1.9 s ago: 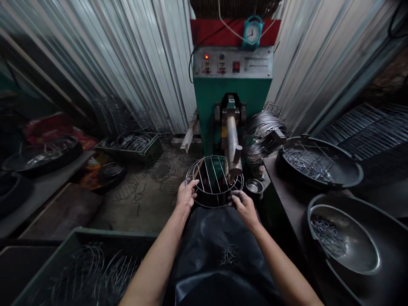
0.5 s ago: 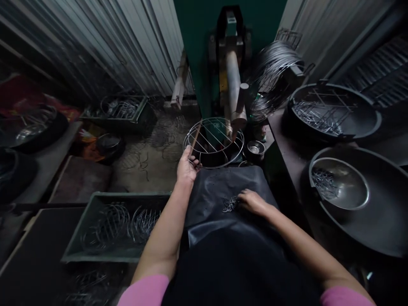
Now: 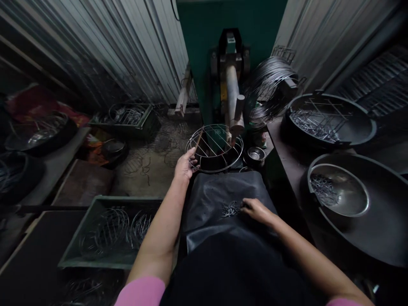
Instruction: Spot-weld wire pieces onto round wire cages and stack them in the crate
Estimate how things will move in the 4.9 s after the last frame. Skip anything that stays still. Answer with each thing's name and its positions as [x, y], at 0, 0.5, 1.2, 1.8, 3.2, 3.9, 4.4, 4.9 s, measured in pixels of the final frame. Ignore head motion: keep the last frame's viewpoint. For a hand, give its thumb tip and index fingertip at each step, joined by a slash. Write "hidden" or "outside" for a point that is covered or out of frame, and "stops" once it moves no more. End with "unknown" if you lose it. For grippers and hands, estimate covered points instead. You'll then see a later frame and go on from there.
round wire cage: [215, 148] [215, 149] [217, 145] [219, 146] [220, 144] stops
left hand: [194, 148]/[192, 154] [200, 149]/[193, 153] [203, 146]/[193, 144] [204, 145]/[197, 146] [189, 156]/[192, 160] [210, 190]/[207, 186] [193, 160]/[190, 160] [204, 135]/[199, 140]
right hand: [243, 209]/[241, 209] [254, 178]/[252, 178] [234, 157]/[233, 159] [234, 155]/[234, 157] [241, 200]/[239, 198] [244, 204]/[242, 204] [255, 200]/[250, 204] [257, 197]/[254, 195]

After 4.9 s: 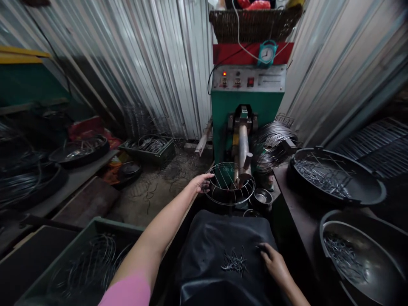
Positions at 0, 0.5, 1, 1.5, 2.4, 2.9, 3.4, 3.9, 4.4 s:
left hand: [214, 174]/[208, 177] [213, 176]/[207, 179] [216, 183]/[208, 182] [212, 184]/[205, 183] [219, 179]/[212, 179] stops
right hand: [262, 250]/[259, 247] [261, 249]/[264, 253] [245, 209]/[242, 208] [239, 210]/[236, 210] [244, 203]/[241, 202] [241, 198]/[239, 199] [241, 194]/[239, 196] [242, 194]/[239, 195] [261, 224]/[259, 220]

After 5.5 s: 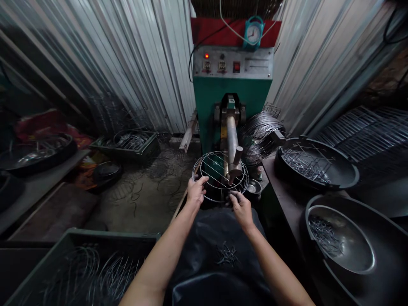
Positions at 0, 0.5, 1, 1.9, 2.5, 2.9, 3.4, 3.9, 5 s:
left hand: [208, 177]/[199, 176] [208, 177]/[198, 178] [208, 176]/[198, 179] [194, 217]/[192, 216] stops
right hand: [230, 194]/[228, 194] [231, 191]/[229, 192] [232, 189]/[229, 189] [239, 260]/[233, 251] [238, 243]/[236, 243] [242, 244]/[240, 246] [240, 253]/[236, 241] [233, 250]/[230, 250] [231, 261]/[233, 267]

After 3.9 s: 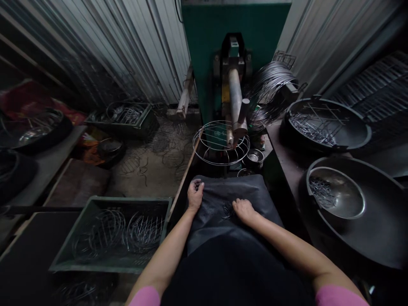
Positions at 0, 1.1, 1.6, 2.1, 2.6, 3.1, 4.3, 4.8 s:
right hand: [238, 207]/[235, 207] [236, 215]/[238, 219] [236, 206]/[233, 211] [247, 206]/[245, 206] [241, 206]/[241, 208] [240, 205]/[240, 206] [242, 203]/[244, 204] [240, 203]/[241, 203]

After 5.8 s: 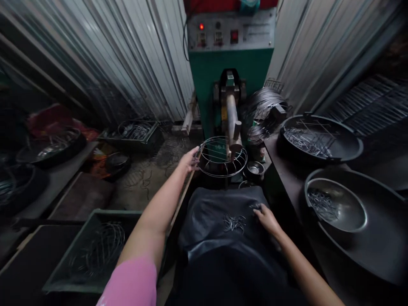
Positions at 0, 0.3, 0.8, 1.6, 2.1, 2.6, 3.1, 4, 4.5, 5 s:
handful of short wire pieces: [256, 207] [264, 207] [262, 197] [243, 166] [237, 171] [237, 171] [236, 169] [260, 200] [258, 197] [235, 172]
left hand: [198, 148]/[198, 155] [205, 147]/[202, 152] [205, 151]/[200, 153] [208, 155]/[200, 159] [209, 156]/[200, 160] [210, 156]/[201, 159] [210, 155]/[202, 159] [207, 156]/[201, 163] [206, 153]/[200, 156] unknown
right hand: [254, 210]/[257, 212] [261, 207]/[261, 208] [259, 196]/[257, 195] [240, 166]/[239, 165] [233, 171]/[232, 172] [233, 171]/[233, 172] [233, 168]/[233, 169] [257, 202]/[257, 199] [254, 195]/[255, 197] [232, 172]/[231, 173]

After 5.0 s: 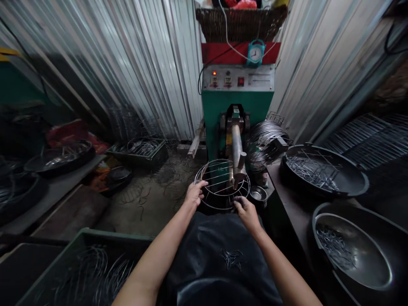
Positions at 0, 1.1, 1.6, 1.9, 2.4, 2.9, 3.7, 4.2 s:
handful of short wire pieces: [237, 201] [240, 195] [252, 205] [256, 231] [262, 235] [236, 204] [238, 199] [238, 197]
right hand: [234, 201]/[233, 202] [237, 195]/[235, 196] [252, 203]/[248, 199] [255, 232]/[252, 227] [259, 235]/[259, 234] [233, 205]/[232, 205] [235, 200]/[234, 200] [236, 198]/[235, 198]

